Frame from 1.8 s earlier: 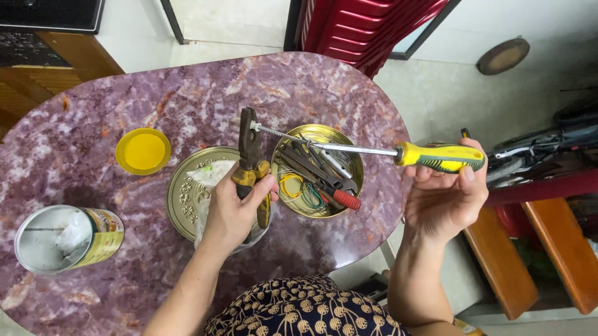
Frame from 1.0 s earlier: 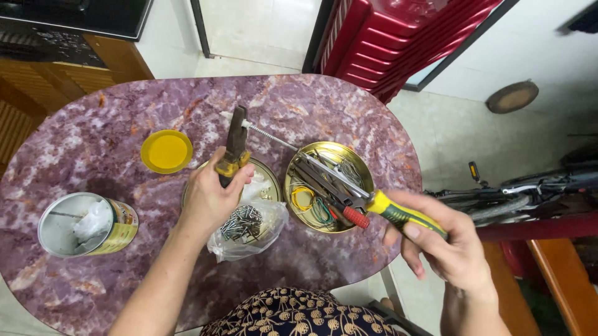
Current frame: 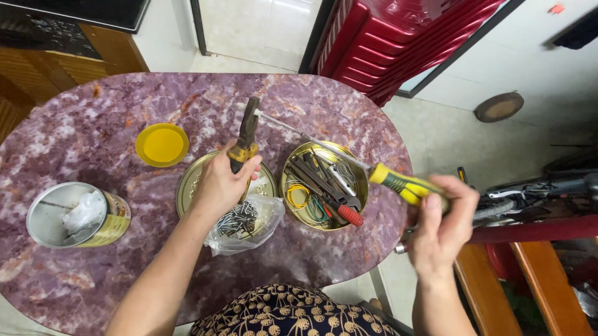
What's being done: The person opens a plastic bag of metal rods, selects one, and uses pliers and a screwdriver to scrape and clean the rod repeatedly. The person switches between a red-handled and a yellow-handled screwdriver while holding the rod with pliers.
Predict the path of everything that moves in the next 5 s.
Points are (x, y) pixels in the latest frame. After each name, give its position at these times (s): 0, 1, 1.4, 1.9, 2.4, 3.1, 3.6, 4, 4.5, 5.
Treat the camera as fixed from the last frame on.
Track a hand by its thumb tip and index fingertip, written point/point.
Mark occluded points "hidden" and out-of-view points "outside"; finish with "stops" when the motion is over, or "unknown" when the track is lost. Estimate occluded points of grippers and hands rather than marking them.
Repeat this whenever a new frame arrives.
pliers with yellow and black handles: (245, 147) (237, 130) (229, 132) (235, 135) (236, 133) (234, 136) (225, 141) (221, 133) (215, 137) (200, 135)
yellow and green screwdriver: (381, 175) (381, 161) (361, 166) (363, 171) (355, 169) (354, 167) (336, 169) (331, 166) (327, 155) (312, 155)
long metal screw with white plastic anchor: (280, 124) (272, 104) (263, 114) (271, 120) (270, 118) (268, 119) (260, 120) (255, 116) (243, 116) (234, 113)
left hand: (259, 158)/(253, 158) (253, 142)/(252, 152) (247, 146)/(236, 140) (248, 150)/(239, 138) (249, 152)/(243, 137) (245, 152)/(241, 143) (236, 156)/(233, 151) (233, 151)/(220, 135) (229, 150)/(226, 152) (212, 153)/(201, 135)
right hand: (435, 199)/(438, 181) (418, 207)/(446, 150) (389, 175)/(375, 170) (391, 180)/(377, 156) (373, 182)/(362, 153) (375, 191)/(359, 152) (352, 202)/(337, 183) (352, 156)/(334, 182) (347, 163)/(349, 147) (323, 177)/(323, 158)

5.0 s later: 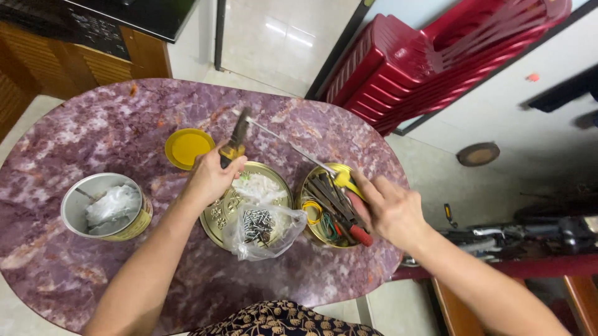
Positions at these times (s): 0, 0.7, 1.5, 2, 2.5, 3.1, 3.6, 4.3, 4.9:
pliers with yellow and black handles: (234, 147) (209, 148) (197, 172) (201, 172) (207, 166) (201, 161) (211, 170) (215, 173) (198, 160)
yellow and green screwdriver: (343, 177) (319, 204) (291, 176) (261, 164) (280, 161) (292, 171) (277, 154) (285, 152) (285, 161)
long metal screw with white plastic anchor: (268, 131) (246, 142) (222, 152) (220, 149) (229, 142) (228, 144) (234, 142) (240, 146) (222, 139)
left hand: (244, 165)/(233, 147) (219, 157)/(210, 140) (212, 173)/(212, 180) (221, 177)/(223, 187) (227, 173)/(225, 179) (216, 169)/(212, 172) (227, 175)/(225, 181) (226, 180)/(225, 186) (214, 165)/(215, 174)
right hand: (352, 199)/(352, 182) (336, 210)/(322, 199) (311, 173)/(306, 172) (272, 187)/(277, 161) (294, 175)/(298, 171) (308, 161)/(306, 175) (285, 172)/(288, 151) (297, 162)/(304, 155) (298, 160)/(300, 175)

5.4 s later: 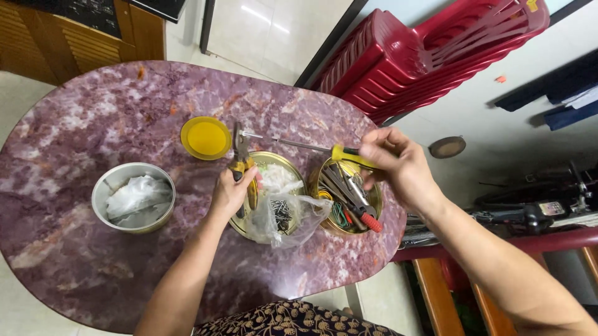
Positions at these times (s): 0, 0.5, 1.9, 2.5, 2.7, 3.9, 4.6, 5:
pliers with yellow and black handles: (242, 163) (247, 170) (237, 163) (262, 183) (263, 173) (266, 170) (252, 164) (254, 165)
yellow and green screwdriver: (339, 153) (341, 160) (361, 175) (410, 193) (425, 201) (427, 202) (401, 183) (391, 181)
long metal screw with white plastic anchor: (261, 137) (272, 145) (260, 144) (287, 159) (284, 155) (290, 155) (278, 152) (279, 149)
left hand: (262, 169)/(259, 172) (265, 178)/(261, 181) (255, 166)/(243, 163) (280, 192)/(273, 191) (281, 181)/(275, 182) (285, 178)/(271, 171) (269, 164)/(260, 163) (274, 172)/(263, 179)
right hand: (359, 155)/(362, 145) (353, 175)/(354, 164) (387, 160)/(370, 164) (395, 201)/(387, 184) (400, 194)/(390, 187) (397, 195)/(393, 203) (411, 183)/(383, 171) (382, 191)/(380, 189)

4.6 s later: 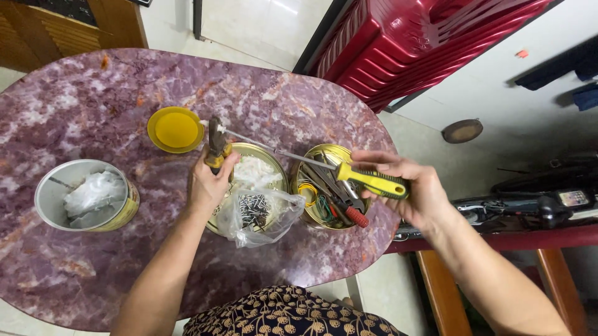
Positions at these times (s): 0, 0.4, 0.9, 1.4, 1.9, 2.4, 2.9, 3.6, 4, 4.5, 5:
pliers with yellow and black handles: (218, 152) (220, 154) (218, 151) (232, 163) (221, 151) (234, 160) (239, 155) (290, 167) (284, 166) (279, 164) (282, 140)
yellow and green screwdriver: (345, 172) (338, 169) (335, 175) (333, 154) (343, 163) (329, 158) (351, 161) (316, 197) stops
long metal screw with white plastic anchor: (247, 139) (247, 136) (249, 133) (259, 134) (250, 131) (257, 127) (258, 127) (324, 156) (323, 160) (321, 163) (304, 119)
left hand: (237, 153)/(228, 152) (241, 160)/(232, 168) (239, 157)/(230, 153) (248, 169)/(246, 176) (239, 154)/(235, 159) (255, 167)/(251, 170) (252, 160)/(251, 171) (297, 177)/(284, 173) (288, 176)/(279, 170) (287, 177)/(280, 160) (299, 162)/(281, 153)
right hand: (378, 171)/(353, 157) (348, 179)/(348, 177) (345, 174)/(339, 167) (353, 170)/(340, 153) (377, 167)/(365, 152) (354, 182)/(350, 171) (362, 173)/(366, 169) (352, 161)/(336, 165) (335, 179)/(333, 190) (335, 185)/(324, 186) (321, 145)/(319, 139)

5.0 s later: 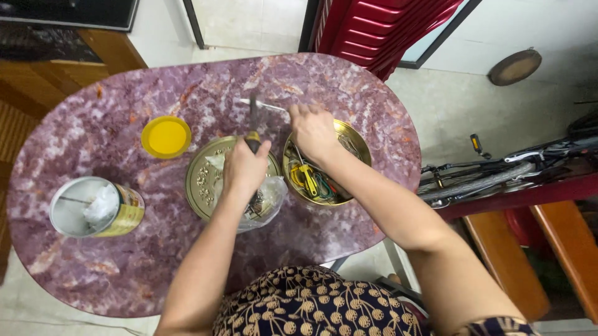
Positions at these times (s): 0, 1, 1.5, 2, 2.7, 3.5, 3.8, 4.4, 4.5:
pliers with yellow and black handles: (253, 133) (238, 167) (240, 154) (258, 150) (219, 151) (223, 148) (223, 146) (207, 148) (206, 148)
yellow and green screwdriver: (307, 177) (307, 177) (307, 177) (307, 177) (307, 177) (307, 177) (308, 178) (345, 138) (337, 141)
long metal screw with white plastic anchor: (272, 106) (279, 159) (265, 123) (277, 121) (253, 133) (242, 112) (241, 107) (212, 112) (213, 114)
left hand: (273, 151)/(258, 146) (247, 172)/(238, 154) (247, 165)/(238, 148) (272, 165)/(262, 157) (234, 162)/(222, 147) (241, 151)/(239, 155) (241, 146)/(242, 151) (222, 150)/(229, 151) (222, 151)/(228, 152)
right hand: (299, 129)/(296, 122) (274, 156)/(262, 164) (270, 138)/(273, 140) (279, 133)/(277, 147) (253, 141)/(239, 151) (312, 182)/(319, 176) (311, 199)/(322, 188) (397, 148)/(397, 136) (399, 153)/(400, 137)

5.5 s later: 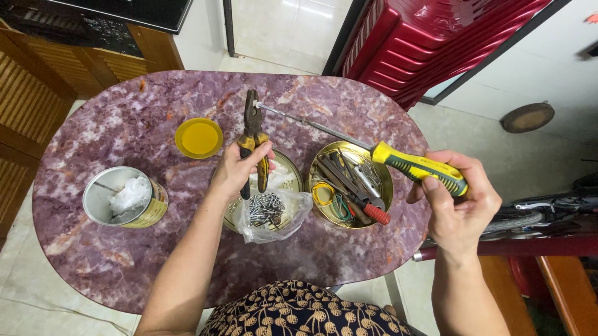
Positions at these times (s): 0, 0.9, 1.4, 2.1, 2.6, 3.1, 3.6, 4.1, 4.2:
pliers with yellow and black handles: (252, 138) (251, 140) (238, 142) (241, 139) (234, 142) (220, 128) (233, 140) (226, 136) (233, 138)
yellow and green screwdriver: (382, 153) (377, 154) (381, 165) (350, 132) (331, 137) (335, 137) (312, 146) (315, 153) (307, 148)
long metal screw with white plastic anchor: (279, 112) (277, 114) (271, 125) (263, 110) (257, 113) (249, 106) (261, 116) stops
left hand: (269, 145)/(272, 157) (267, 145)/(270, 160) (259, 147)/(253, 149) (262, 145)/(262, 155) (257, 148)/(250, 157) (241, 131)/(229, 132) (253, 148)/(245, 162) (249, 139)/(241, 144) (255, 144)/(248, 152)
right hand: (430, 173)/(433, 157) (424, 172)/(425, 158) (417, 179)/(399, 157) (398, 130)/(394, 129) (376, 155)/(368, 150) (378, 120)/(366, 130) (353, 167)/(354, 156) (352, 158)/(348, 162) (351, 163)/(348, 152)

